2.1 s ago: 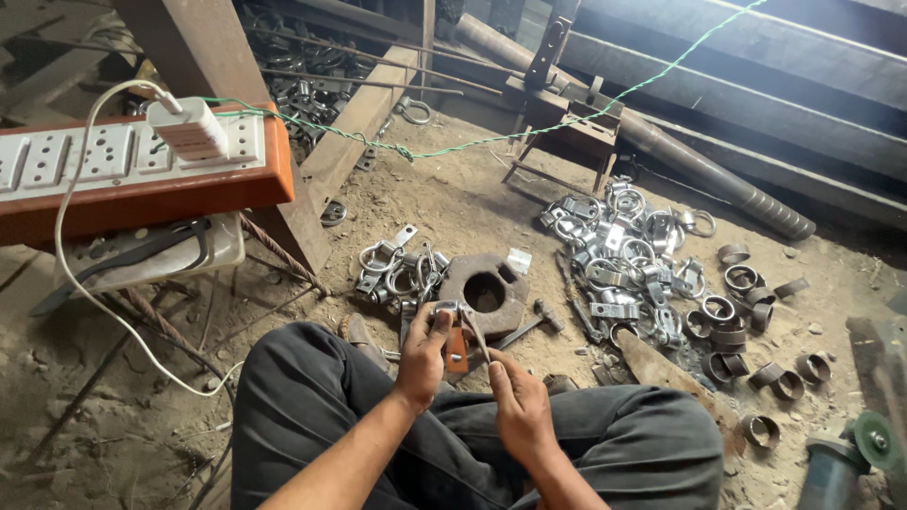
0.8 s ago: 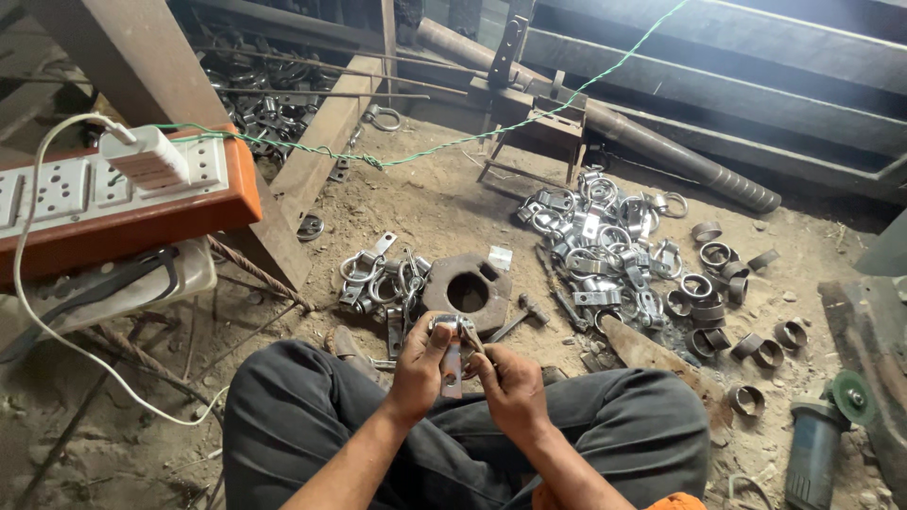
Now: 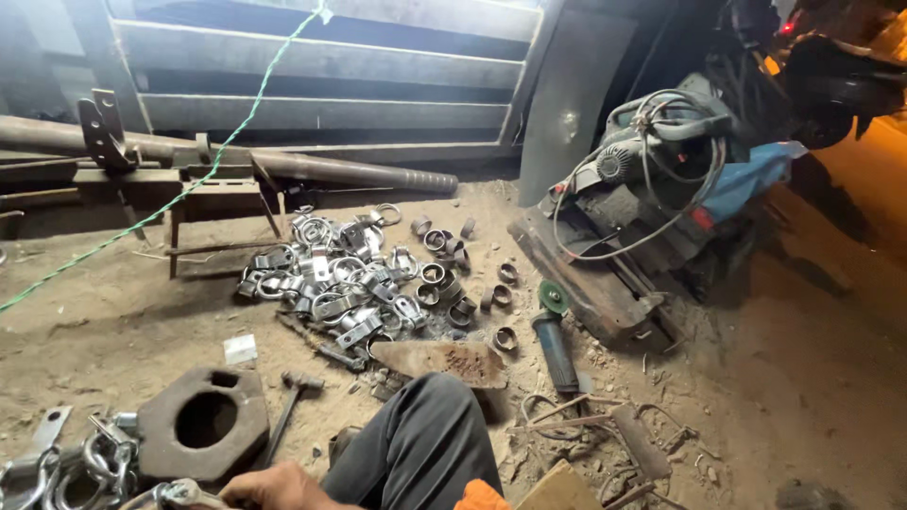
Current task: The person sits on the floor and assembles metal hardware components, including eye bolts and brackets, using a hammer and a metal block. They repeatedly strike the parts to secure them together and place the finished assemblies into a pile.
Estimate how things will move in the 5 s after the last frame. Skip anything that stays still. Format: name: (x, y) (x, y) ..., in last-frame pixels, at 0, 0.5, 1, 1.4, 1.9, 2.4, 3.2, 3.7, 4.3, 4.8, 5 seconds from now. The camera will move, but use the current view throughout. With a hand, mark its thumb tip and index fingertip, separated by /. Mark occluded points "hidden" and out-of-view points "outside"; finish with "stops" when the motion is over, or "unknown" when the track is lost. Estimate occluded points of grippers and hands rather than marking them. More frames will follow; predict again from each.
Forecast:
open-end wrench: (215, 500) (271, 500) (253, 400) (253, 420) (230, 446) (259, 416) (350, 345) (243, 483) (235, 446) (230, 419) (228, 409)
steel bracket and ring assembly: (173, 494) (189, 507) (190, 505) (204, 497) outside (217, 486) hidden hidden hidden hidden hidden
left hand: (214, 443)/(208, 457) (121, 501)/(172, 480) (129, 496)/(186, 472) outside/(160, 454) (122, 496)/(187, 487) outside/(174, 462) (147, 507)/(152, 488) (152, 506)/(157, 492) outside/(157, 503) (121, 490)/(92, 495) (127, 487)/(103, 500)
right hand: (233, 509)/(231, 504) (273, 467)/(251, 456) (261, 441)/(259, 450) (249, 466)/(231, 465) (234, 496)/(230, 493) (249, 464)/(246, 455) (322, 368)/(317, 367) (262, 503)/(256, 506) (312, 452)/(301, 466) (309, 395)/(271, 415) (233, 425)/(228, 436)

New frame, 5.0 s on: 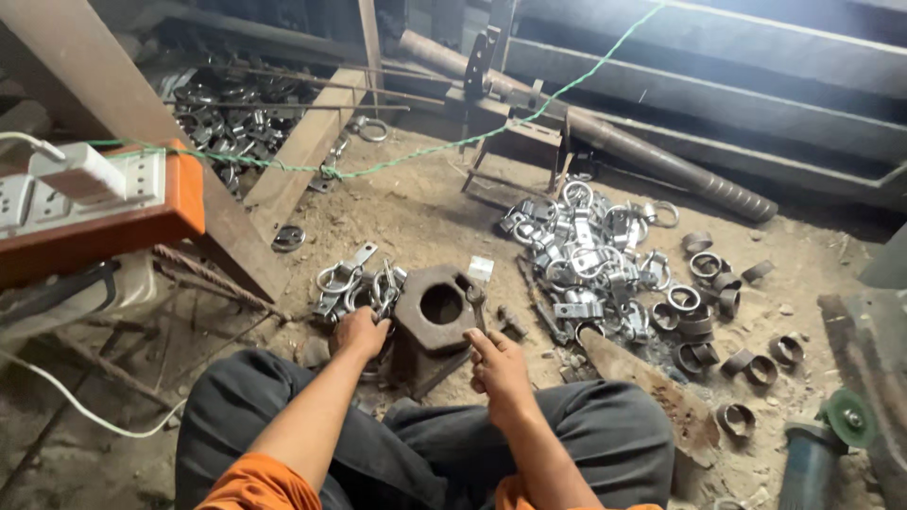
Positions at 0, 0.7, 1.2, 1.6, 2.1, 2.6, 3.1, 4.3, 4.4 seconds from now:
open-end wrench: (478, 315) (478, 323) (498, 325) (514, 328) (531, 330) (435, 339) (427, 358) (424, 378) (421, 377)
looped steel bracket: hidden (416, 312) (446, 318) (472, 324) (499, 329) (424, 326) (414, 350) (405, 335) (404, 334)
steel ring with bracket: hidden hidden hidden hidden (501, 352) (424, 350) (398, 381) hidden hidden
left hand: (390, 322)/(376, 321) (390, 315)/(394, 328) unknown
right hand: (475, 328)/(467, 333) (453, 345)/(461, 336) (509, 411)/(513, 378) (530, 414)/(529, 377) (542, 351)/(535, 340) (443, 357)/(437, 341) (430, 371)/(434, 357) (428, 367)/(418, 385) (425, 370)/(413, 385)

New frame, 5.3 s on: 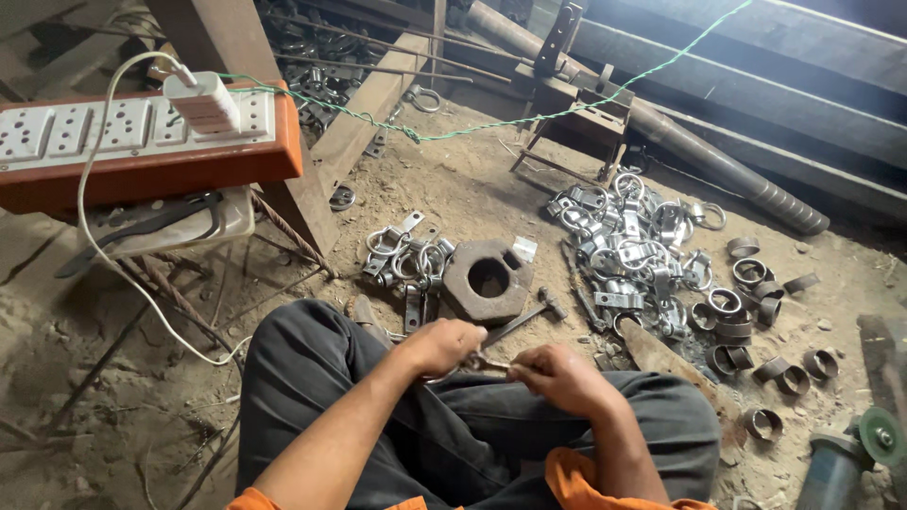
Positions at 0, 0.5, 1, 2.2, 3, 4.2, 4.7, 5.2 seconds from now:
open-end wrench: (496, 366) (473, 350) (484, 340) (539, 304) (532, 302) (534, 303) (526, 314) (521, 303)
looped steel bracket: (465, 357) (460, 304) (462, 324) (489, 315) (490, 316) (487, 316) (472, 314) (465, 322)
steel ring with bracket: (437, 375) (439, 364) (441, 352) (484, 350) (485, 351) (482, 350) (475, 334) (470, 341)
small steel nut: hidden hidden hidden (506, 315) (507, 315) (505, 316) (516, 330) (507, 311)
left hand: (481, 325)/(474, 338) (441, 285)/(453, 287) (462, 296)/(469, 318) (489, 317)/(493, 305) (487, 317)/(493, 309) (486, 314)/(492, 307) (463, 295)/(473, 293) (456, 300)/(470, 300)
right hand: (515, 365)/(516, 375) (479, 340)/(465, 354) (492, 350)/(494, 366) (526, 317)/(516, 314) (510, 324)/(505, 317) (514, 320)/(507, 317) (516, 332)/(518, 323) (512, 309)/(512, 297)

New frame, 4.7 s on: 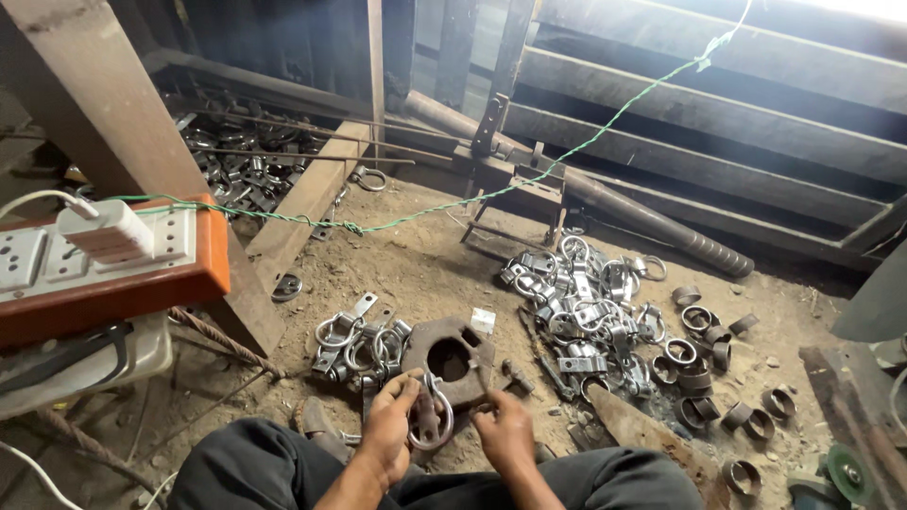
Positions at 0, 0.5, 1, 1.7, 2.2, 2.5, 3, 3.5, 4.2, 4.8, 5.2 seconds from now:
open-end wrench: (485, 390) (477, 379) (464, 415) (451, 409) (453, 416) (450, 407) (453, 419) (509, 416) (479, 393) (517, 385) (503, 389)
looped steel bracket: (427, 401) (420, 409) (431, 409) (423, 396) (425, 399) (421, 397) (425, 399) (428, 394) (449, 405) (485, 385) (471, 391)
steel ring with bracket: (432, 422) (427, 431) (423, 440) (415, 429) (416, 433) (412, 433) (416, 435) (418, 429) (451, 443) (482, 419) (470, 425)
steel bolt: hidden hidden hidden hidden hidden hidden hidden hidden (449, 393) (413, 368) hidden
small steel nut: (476, 409) (464, 390) (460, 391) stops
left hand: (415, 381)/(426, 376) (408, 386)/(424, 383) (416, 387)/(443, 389) (408, 374)/(430, 385) (410, 376)/(434, 384) (411, 379)/(435, 379) (412, 380)/(432, 376) (409, 373)/(432, 373) (434, 394)/(440, 368) (401, 366)/(412, 384) (432, 389)/(446, 397)
right hand: (476, 411)/(478, 400) (469, 387)/(467, 373) (493, 431)/(487, 416) (478, 430)/(471, 408) (472, 436)/(466, 416) (474, 429)/(471, 412) (483, 437)/(475, 429) (486, 428)/(478, 417) (462, 419)/(458, 412) (484, 404)/(486, 396) (473, 410)/(475, 402)

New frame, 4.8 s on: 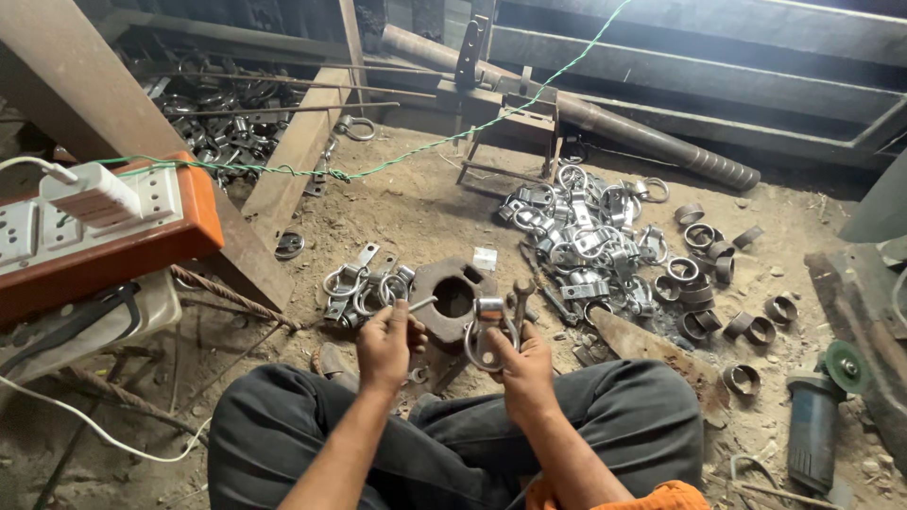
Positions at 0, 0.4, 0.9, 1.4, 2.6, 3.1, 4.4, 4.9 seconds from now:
open-end wrench: (520, 310) (506, 315) (486, 316) (480, 318) (444, 367) (426, 391) hidden hidden
looped steel bracket: (489, 313) (476, 320) (458, 325) (450, 324) (428, 300) (427, 299) (431, 305) (428, 317)
steel ring with bracket: (489, 344) (479, 351) (462, 357) (457, 356) (435, 374) hidden (433, 386) (433, 386)
small metal hammer: (453, 368) (453, 368) (453, 368) (453, 368) (453, 368) (453, 368) (515, 302) (506, 305)
left hand: (407, 304)/(420, 320) (439, 322)/(453, 329) (456, 339)/(459, 332) (456, 331)/(461, 326) (423, 319)/(418, 303) (426, 310)/(419, 313) (428, 311)/(426, 317) (426, 332)/(419, 328)
right hand: (489, 330)/(491, 324) (479, 337)/(481, 330) (469, 340)/(469, 340) (466, 340)/(462, 337) (448, 385)/(448, 366) (444, 407)/(444, 393) (498, 314)/(517, 326) (534, 276)/(534, 286)

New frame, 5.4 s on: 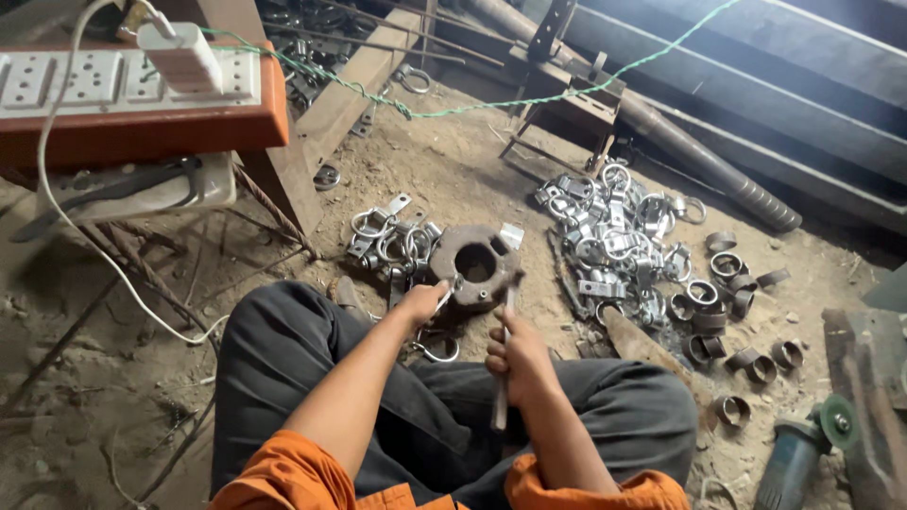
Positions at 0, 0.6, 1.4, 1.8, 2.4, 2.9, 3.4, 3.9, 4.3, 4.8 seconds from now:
looped steel bracket: (449, 289) (452, 288) (454, 285) (463, 275) (459, 271) (490, 293) (483, 289) (468, 288) (462, 289) (436, 300)
small metal hammer: (506, 333) (480, 314) (482, 305) (536, 330) (516, 339) (525, 323) (525, 323) (525, 323) (513, 347) (536, 288)
left hand: (450, 282)/(446, 303) (453, 296)/(446, 315) (453, 293)/(446, 311) (460, 291)/(448, 278) (459, 287)/(450, 272) (483, 308)/(483, 304) (473, 294)/(481, 290) (453, 274)/(476, 286) (445, 276)/(468, 286) (438, 291)/(431, 294)
right hand: (510, 309)/(499, 312) (483, 301)/(469, 304) (483, 297)/(472, 305) (527, 315)/(525, 319) (509, 315)/(523, 299) (500, 290)/(497, 277) (485, 293)/(472, 309) (485, 296)/(464, 315) (514, 317)/(526, 319) (532, 293)/(527, 287)

